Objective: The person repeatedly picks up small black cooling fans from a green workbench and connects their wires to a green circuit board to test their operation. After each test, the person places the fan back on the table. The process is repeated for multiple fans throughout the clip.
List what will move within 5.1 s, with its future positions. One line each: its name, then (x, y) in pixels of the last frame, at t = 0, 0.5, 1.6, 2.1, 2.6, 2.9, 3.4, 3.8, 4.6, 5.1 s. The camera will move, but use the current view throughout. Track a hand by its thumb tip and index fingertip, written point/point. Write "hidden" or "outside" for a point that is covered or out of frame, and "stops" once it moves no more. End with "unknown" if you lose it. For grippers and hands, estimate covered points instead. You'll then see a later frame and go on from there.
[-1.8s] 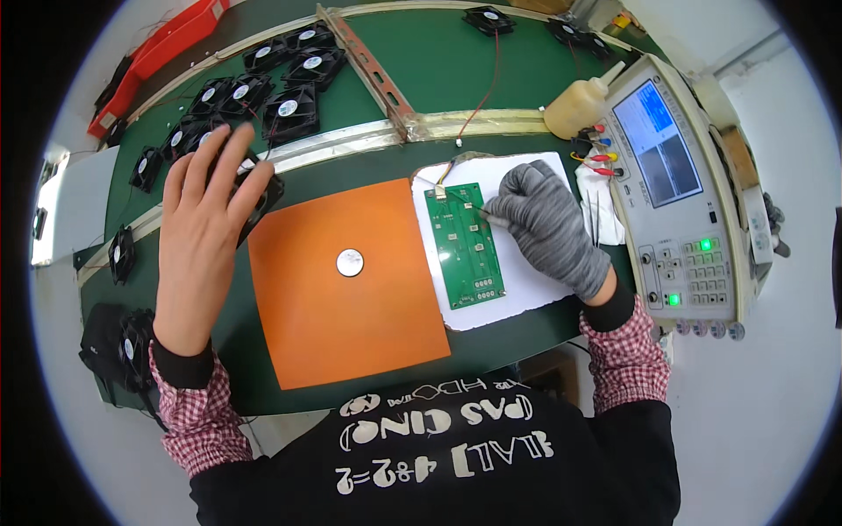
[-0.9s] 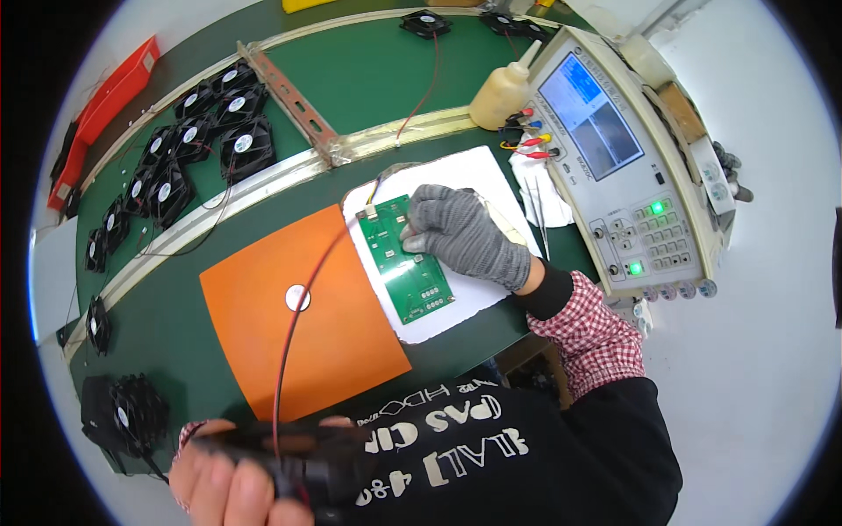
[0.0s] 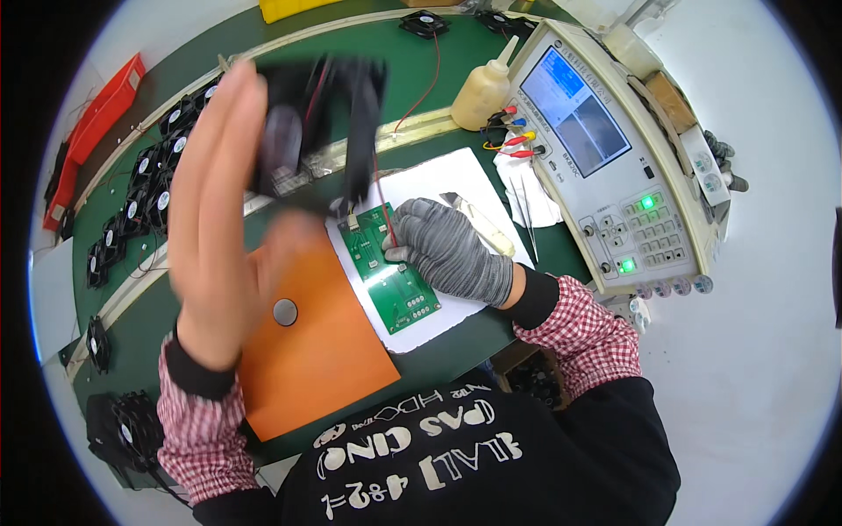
small black cooling fan: (316, 131) (364, 33) stops
small black cooling fan: (231, 187) (304, 192) (269, 325) (132, 484) (273, 391) (350, 89) (360, 34) stops
small black cooling fan: (160, 204) (160, 204) (160, 204) (160, 204) (160, 204) (201, 180) (257, 288) (285, 301) (316, 512) (242, 496)
left hand: (305, 206)/(246, 88) (315, 237)/(269, 132) (324, 354)/(287, 268) (240, 491)/(275, 421) (322, 359)/(222, 281) (242, 166)/(220, 153) (231, 319)/(233, 325) (291, 350)/(283, 333) (318, 481)/(278, 444) (294, 459)/(229, 431)
right hand: (393, 251)/(398, 240) (373, 310)/(365, 275) (403, 247)/(385, 237) (401, 248)/(393, 238) (402, 247)/(394, 243) (410, 226)/(410, 203) (416, 250)/(389, 234) (398, 254)/(395, 243) (395, 257)/(396, 246) (395, 262)/(403, 247)

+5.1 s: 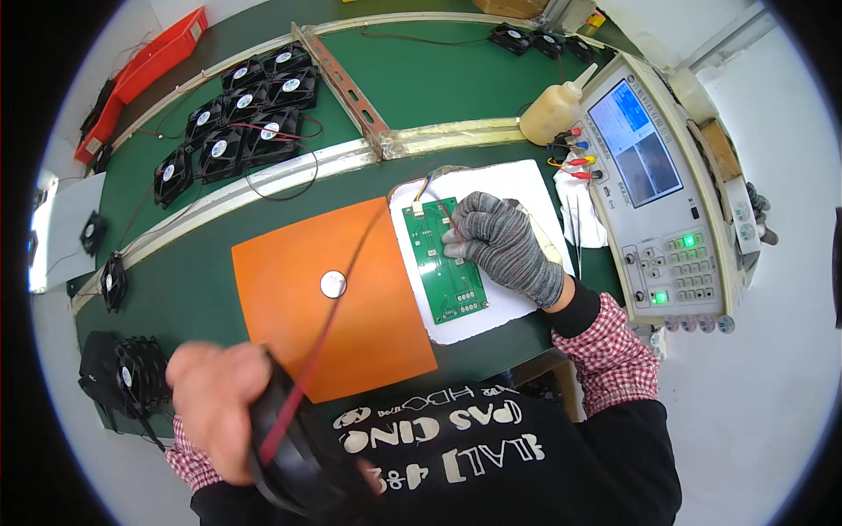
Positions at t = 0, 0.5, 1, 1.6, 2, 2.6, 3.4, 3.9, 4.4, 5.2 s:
small black cooling fan: (309, 454) (436, 37) stops
small black cooling fan: (272, 135) (227, 162) (194, 185) (353, 297) (356, 295) (252, 434) (441, 39) stops
small black cooling fan: (221, 153) (221, 153) (221, 153) (221, 153) (221, 153) (221, 153) (289, 128) (123, 149) (348, 278) (216, 433)
left hand: (341, 424)/(281, 385) (295, 149)/(286, 138) (232, 209)/(216, 230) (373, 344)/(367, 253) (370, 336)/(362, 247) (154, 366)/(368, 431) (288, 148)/(282, 145) (148, 195)/(139, 186) (356, 313)/(333, 245) (251, 487)/(304, 472)
right hand: (451, 255)/(462, 242) (461, 227)/(463, 206) (478, 237)/(462, 212) (456, 249)/(457, 237) (453, 252)/(448, 241) (455, 253)/(458, 239) (461, 229)/(460, 205) (457, 422)/(449, 413) (461, 244)/(444, 222) (453, 250)/(450, 241)

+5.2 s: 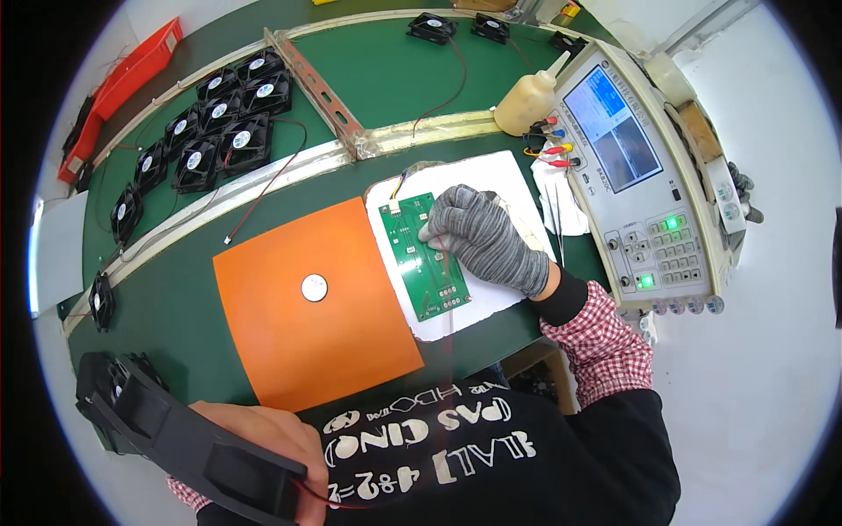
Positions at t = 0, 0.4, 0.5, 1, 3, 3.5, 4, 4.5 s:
small black cooling fan: (197, 441) (312, 449) (359, 365) (493, 31) stops
small black cooling fan: (243, 145) (243, 145) (243, 145) (288, 120) (268, 457) (251, 423) (441, 50) (441, 50)
small black cooling fan: (196, 164) (196, 164) (196, 164) (196, 164) (196, 164) (196, 164) (236, 138) (385, 344)
left hand: (242, 496)/(294, 478) (265, 403)/(212, 387) (315, 320)/(259, 288) (296, 148)/(285, 143) (275, 468)/(308, 420) (261, 379)/(233, 332) (254, 139)/(224, 114) (396, 373)/(433, 358)
right hand: (434, 245)/(431, 237) (434, 246)/(430, 237) (435, 245)/(431, 236) (454, 223)/(459, 190) (434, 241)/(429, 236) (434, 242)/(426, 238) (433, 225)/(431, 209) (414, 331)/(372, 298)

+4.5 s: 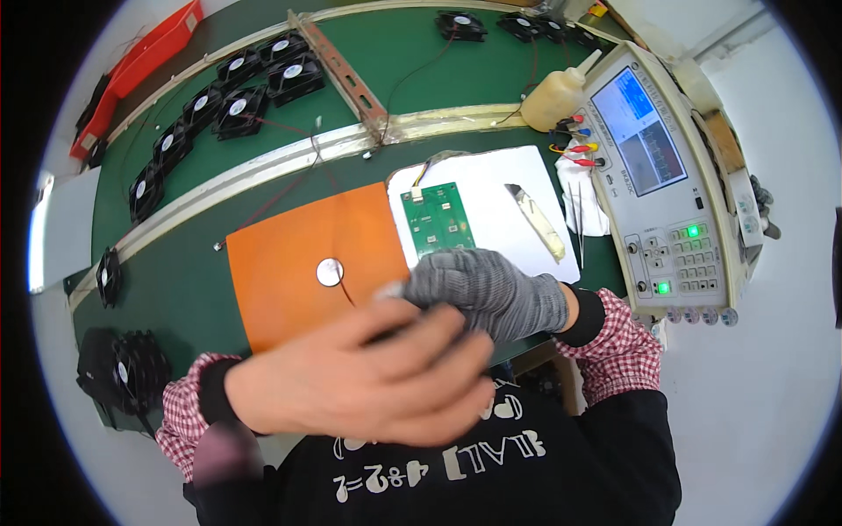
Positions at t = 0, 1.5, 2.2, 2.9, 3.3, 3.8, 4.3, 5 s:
small black cooling fan: (401, 335) (345, 286) (232, 416) (511, 19) stops
small black cooling fan: (241, 112) (241, 112) (241, 112) (300, 74) (370, 210) (287, 233) (353, 280) (229, 433)
left hand: (409, 365)/(449, 352) (367, 338)/(354, 238) (193, 478)/(315, 407) (308, 96)/(275, 49) (362, 232)/(353, 133) (311, 244)/(269, 186) (366, 333)/(353, 217) (200, 443)/(299, 454)
right hand: (430, 323)/(390, 287) (466, 233)/(451, 227) (460, 235)/(450, 230) (458, 217)/(454, 193) (427, 296)/(440, 174) (460, 228)/(462, 216) (458, 237)/(456, 221) (454, 241)/(453, 226)

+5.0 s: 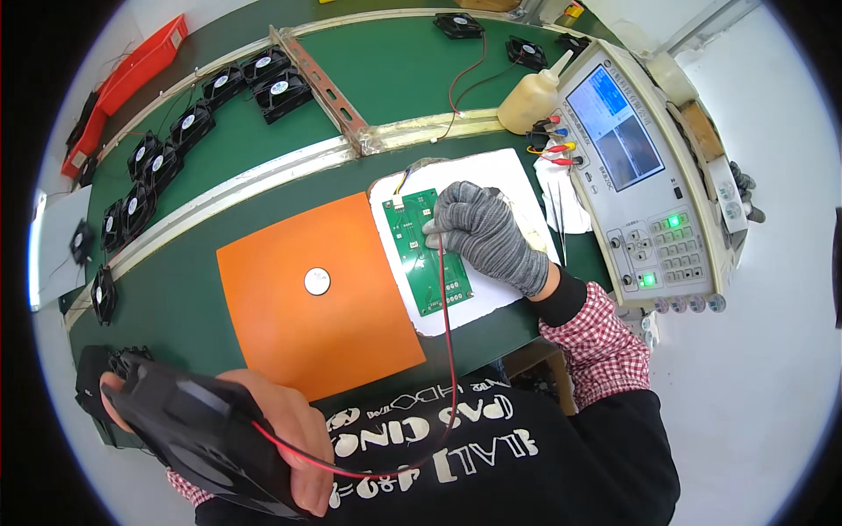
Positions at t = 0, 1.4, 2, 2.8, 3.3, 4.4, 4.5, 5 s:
small black cooling fan: (210, 441) (437, 20) (437, 20) (437, 20) (437, 20) hidden hidden hidden
small black cooling fan: (283, 93) (188, 235) (308, 288) (209, 454) (393, 47) hidden hidden (435, 47)
small black cooling fan: (266, 66) (266, 66) (266, 66) (266, 66) hidden (334, 326) stops
small blade with taped handle: hidden hidden hidden hidden hidden (386, 315) (379, 310) (366, 307)
round white fan label sticker: hidden (265, 113) (265, 113) (265, 113) hidden (348, 320) stops
left hand: (190, 456)/(283, 463) (189, 282)/(215, 235) (322, 316)/(302, 228) (175, 461)/(292, 419) (334, 115)/(306, 43) (353, 362)/(316, 282) (353, 361)/(317, 283) (358, 360)/(322, 287)
right hand: (429, 248)/(427, 233) (451, 234)/(437, 220) (431, 244)/(434, 228) (424, 249)/(438, 233) (430, 228)/(433, 221) (395, 321)/(383, 288) (385, 320)/(376, 288) (375, 319)/(371, 299)

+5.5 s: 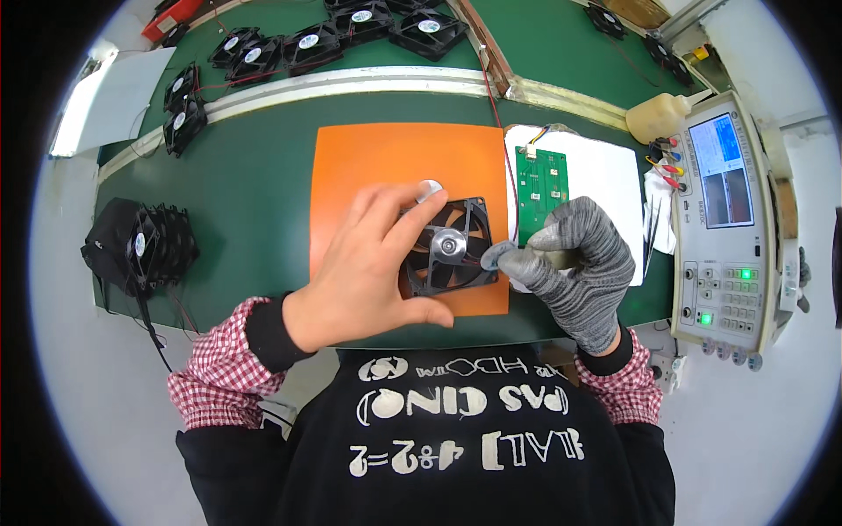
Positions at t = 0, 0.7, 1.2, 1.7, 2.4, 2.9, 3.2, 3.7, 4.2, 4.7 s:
small black cooling fan: (449, 246) (439, 247) (433, 244) (440, 247) (443, 248) (484, 242) (219, 53) (431, 207) (437, 207) (371, 413)
small blade with taped handle: (542, 259) (490, 288) (505, 258) (485, 250) (581, 235) (641, 226) stops
round white fan label sticker: (497, 256) (435, 296) (453, 256) (444, 250) (445, 249) (484, 248) (193, 55) (430, 203) (434, 206) (426, 201)
left hand: (432, 278)/(442, 200) (430, 249)/(430, 229) (431, 281)/(428, 181) (426, 301)/(427, 202) (427, 298)/(434, 256) (462, 276)/(510, 196) (269, 79)/(223, 9) (424, 255)/(459, 142) (446, 253)/(465, 157) (383, 344)/(496, 312)
right hand: (498, 270)/(537, 248) (462, 305)/(478, 275) (483, 277)/(490, 243) (476, 260)/(479, 231) (484, 280)/(482, 243) (540, 278)/(566, 193) (585, 188)/(578, 178) (549, 198)/(554, 189) (543, 204)/(555, 193) (542, 207)/(560, 204)

